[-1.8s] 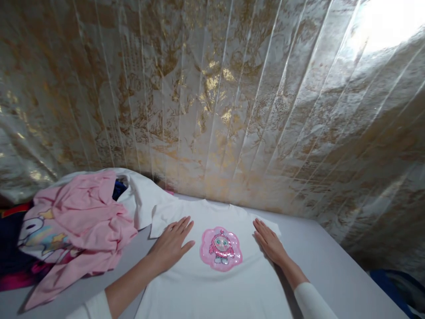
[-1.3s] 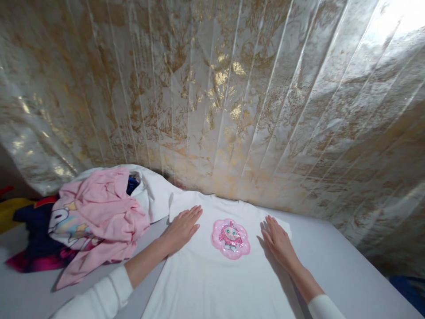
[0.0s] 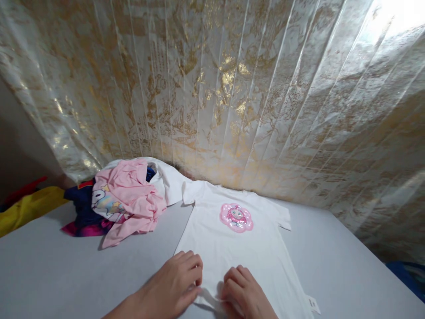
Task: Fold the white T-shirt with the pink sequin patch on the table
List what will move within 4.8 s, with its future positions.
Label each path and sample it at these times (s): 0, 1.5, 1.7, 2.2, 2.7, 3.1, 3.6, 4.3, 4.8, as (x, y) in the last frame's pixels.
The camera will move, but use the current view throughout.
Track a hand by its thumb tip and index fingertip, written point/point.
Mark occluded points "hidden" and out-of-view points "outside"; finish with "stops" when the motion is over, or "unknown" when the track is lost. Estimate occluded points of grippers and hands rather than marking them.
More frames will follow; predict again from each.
white T-shirt with pink sequin patch: (234, 246) (235, 245) (232, 239) (235, 238) (236, 242) (237, 241) (242, 240) (242, 237) (241, 235)
left hand: (197, 289)/(199, 289) (208, 265)/(208, 264) (225, 262)/(225, 247) (218, 243)/(216, 242) (229, 243)/(231, 236) (236, 235)/(236, 239) (239, 244)/(236, 249) (244, 251)/(239, 248) (220, 243)/(216, 242)
right hand: (219, 298)/(224, 299) (239, 269)/(238, 276) (237, 250)/(234, 253) (266, 236)/(254, 237) (257, 247)/(248, 239) (263, 232)/(254, 235) (259, 238)/(263, 247) (249, 244)/(257, 251) (266, 228)/(276, 241)

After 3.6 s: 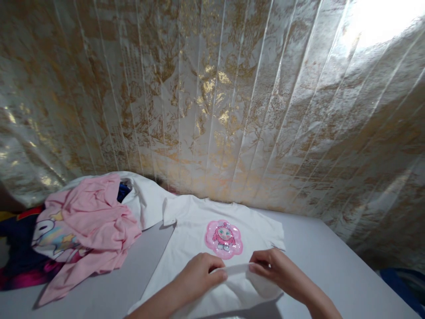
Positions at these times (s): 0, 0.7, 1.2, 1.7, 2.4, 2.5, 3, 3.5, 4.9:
white T-shirt with pink sequin patch: (229, 270) (229, 269) (226, 269) (227, 240) (251, 260) (235, 254) (232, 189) (219, 257) (219, 258)
left hand: (226, 277)/(222, 284) (231, 287)/(225, 284) (200, 283)/(196, 281) (185, 216)/(178, 226) (178, 136)/(169, 147) (189, 145)/(180, 152) (177, 185)/(182, 190) (152, 298)/(159, 309) (149, 273)/(158, 264)
right hand: (250, 266)/(254, 277) (236, 279)/(247, 286) (255, 258)/(268, 272) (267, 226)/(278, 241) (314, 148)/(312, 166) (310, 136)/(308, 152) (299, 195)/(292, 197) outside (178, 289)/(173, 262)

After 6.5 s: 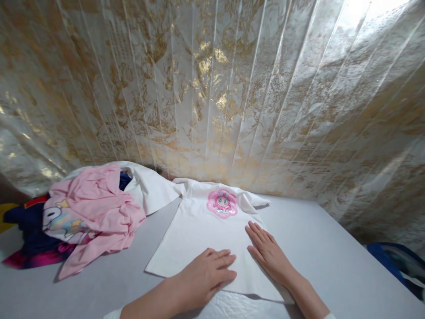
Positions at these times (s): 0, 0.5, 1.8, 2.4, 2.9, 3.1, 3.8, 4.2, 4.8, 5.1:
left hand: (228, 282)/(240, 284) (256, 310)/(261, 272) (233, 276)/(238, 284) (254, 301)/(254, 288) (248, 276)/(249, 276) (248, 275)/(248, 279) (260, 301)/(258, 302) (267, 307)/(270, 300) (257, 291)/(261, 289) (261, 290)/(261, 291)
right hand: (249, 244)/(245, 227) (257, 237)/(255, 223) (243, 246)/(238, 229) (243, 246)/(238, 229) (242, 241)/(239, 223) (241, 238)/(239, 220) (244, 242)/(240, 223) stops

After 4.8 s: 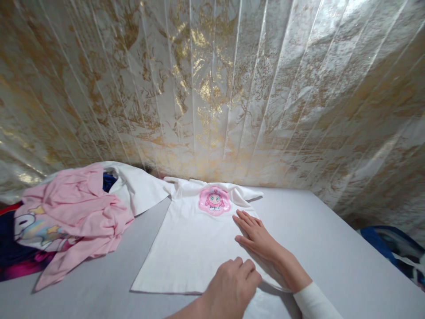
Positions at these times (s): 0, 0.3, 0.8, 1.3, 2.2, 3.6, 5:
left hand: (250, 286)/(253, 284) (254, 284)/(253, 286) (259, 291)/(254, 293) (262, 301)/(256, 297) (185, 255)/(197, 244) (151, 248)/(150, 254) (148, 262)/(155, 246)
right hand: (237, 237)/(232, 217) (237, 237)/(232, 217) (233, 228)/(232, 211) (244, 249)/(237, 229) (231, 263)/(228, 236) (174, 249)/(168, 252) (186, 238)/(179, 232)

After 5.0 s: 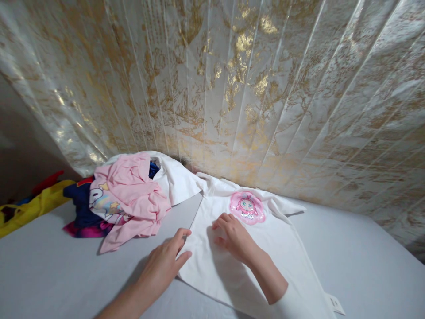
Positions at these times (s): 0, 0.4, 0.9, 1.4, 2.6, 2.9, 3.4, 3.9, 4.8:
left hand: (184, 253)/(190, 238) (186, 248)/(190, 239) (185, 248)/(189, 233) (186, 246)/(188, 240) (177, 261)/(184, 242) (176, 262)/(184, 243) (182, 293)/(199, 276) (170, 302)/(188, 270) outside/(222, 301)
right hand: (219, 238)/(214, 230) (210, 236)/(206, 232) (209, 234)/(205, 237) (202, 238)/(198, 240) (210, 269)/(193, 255) (211, 262)/(198, 250) (210, 275)/(203, 261) (200, 269)/(192, 247) (252, 282)/(234, 260)

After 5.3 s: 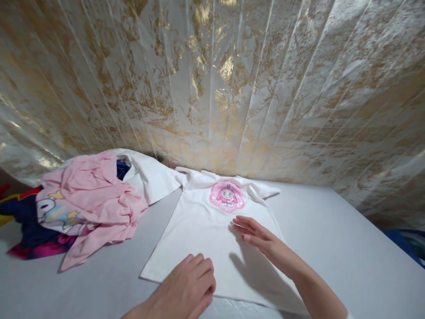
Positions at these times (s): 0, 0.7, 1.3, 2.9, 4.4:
left hand: (207, 295)/(210, 298) outside/(248, 301) (275, 313)/(274, 291) (211, 277)/(225, 257) unknown
right hand: (243, 237)/(235, 220) (279, 243)/(263, 235) (288, 259)/(273, 254) (269, 248)/(255, 239) (210, 227)/(203, 216)

